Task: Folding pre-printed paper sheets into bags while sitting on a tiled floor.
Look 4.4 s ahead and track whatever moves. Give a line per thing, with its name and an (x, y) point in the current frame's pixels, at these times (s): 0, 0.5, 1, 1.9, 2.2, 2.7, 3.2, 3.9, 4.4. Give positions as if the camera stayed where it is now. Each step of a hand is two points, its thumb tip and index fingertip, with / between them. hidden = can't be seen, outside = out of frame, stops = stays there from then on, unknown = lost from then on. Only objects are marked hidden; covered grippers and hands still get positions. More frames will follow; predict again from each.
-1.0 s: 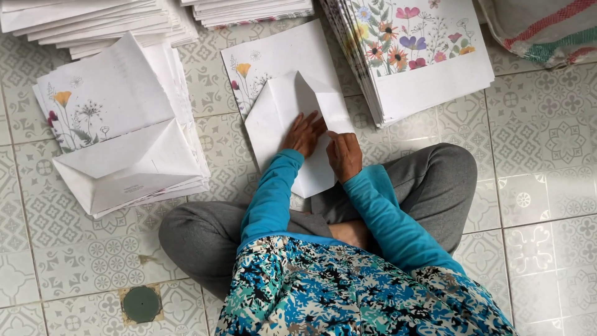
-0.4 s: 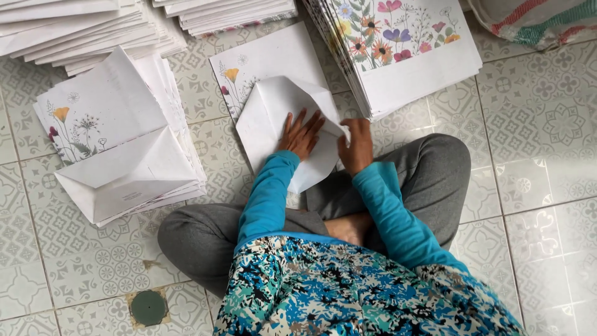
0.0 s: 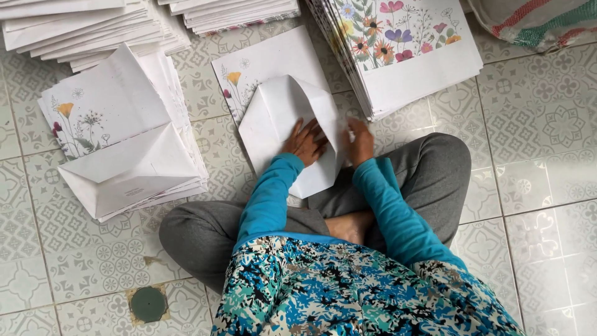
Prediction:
white floral paper bag: (279, 105) (276, 102) (280, 103) (275, 119) (272, 116) (262, 116) (267, 120) (275, 105) (274, 98)
left hand: (325, 146)/(325, 136) (323, 144)/(322, 128) (324, 138)/(323, 127) (311, 121)/(310, 102) (312, 121)/(312, 100) (310, 120)/(311, 100) (290, 99)/(278, 82) (260, 119)/(248, 100) (260, 97)/(251, 80)
right hand: (344, 130)/(345, 119) (345, 130)/(345, 120) (332, 124)/(335, 111) (313, 148)/(317, 120) (313, 146)/(323, 119) (320, 151)/(320, 126) (302, 138)/(309, 109) (305, 133)/(300, 93) (303, 126)/(297, 88)

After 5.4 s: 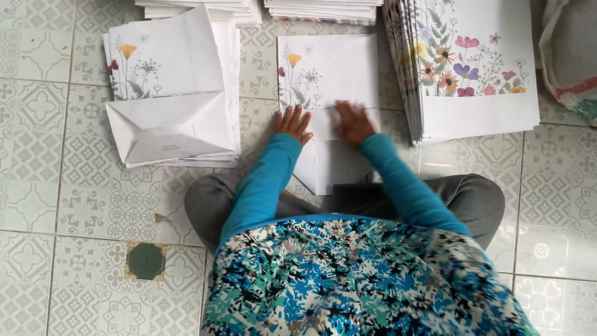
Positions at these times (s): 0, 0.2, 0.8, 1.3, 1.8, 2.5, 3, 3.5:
left hand: (311, 135)/(310, 115) (308, 136)/(311, 116) (303, 141)/(310, 124) (304, 148)/(313, 131) (305, 139)/(312, 121) (306, 162)/(315, 125) (306, 157)/(315, 123) (306, 148)/(314, 127)
right hand: (337, 125)/(332, 105) (322, 131)/(322, 109) (329, 158)/(319, 140) (356, 180)/(346, 156) (313, 177)/(301, 155) (351, 179)/(345, 161) (363, 183)/(355, 181) (358, 162)/(345, 158)

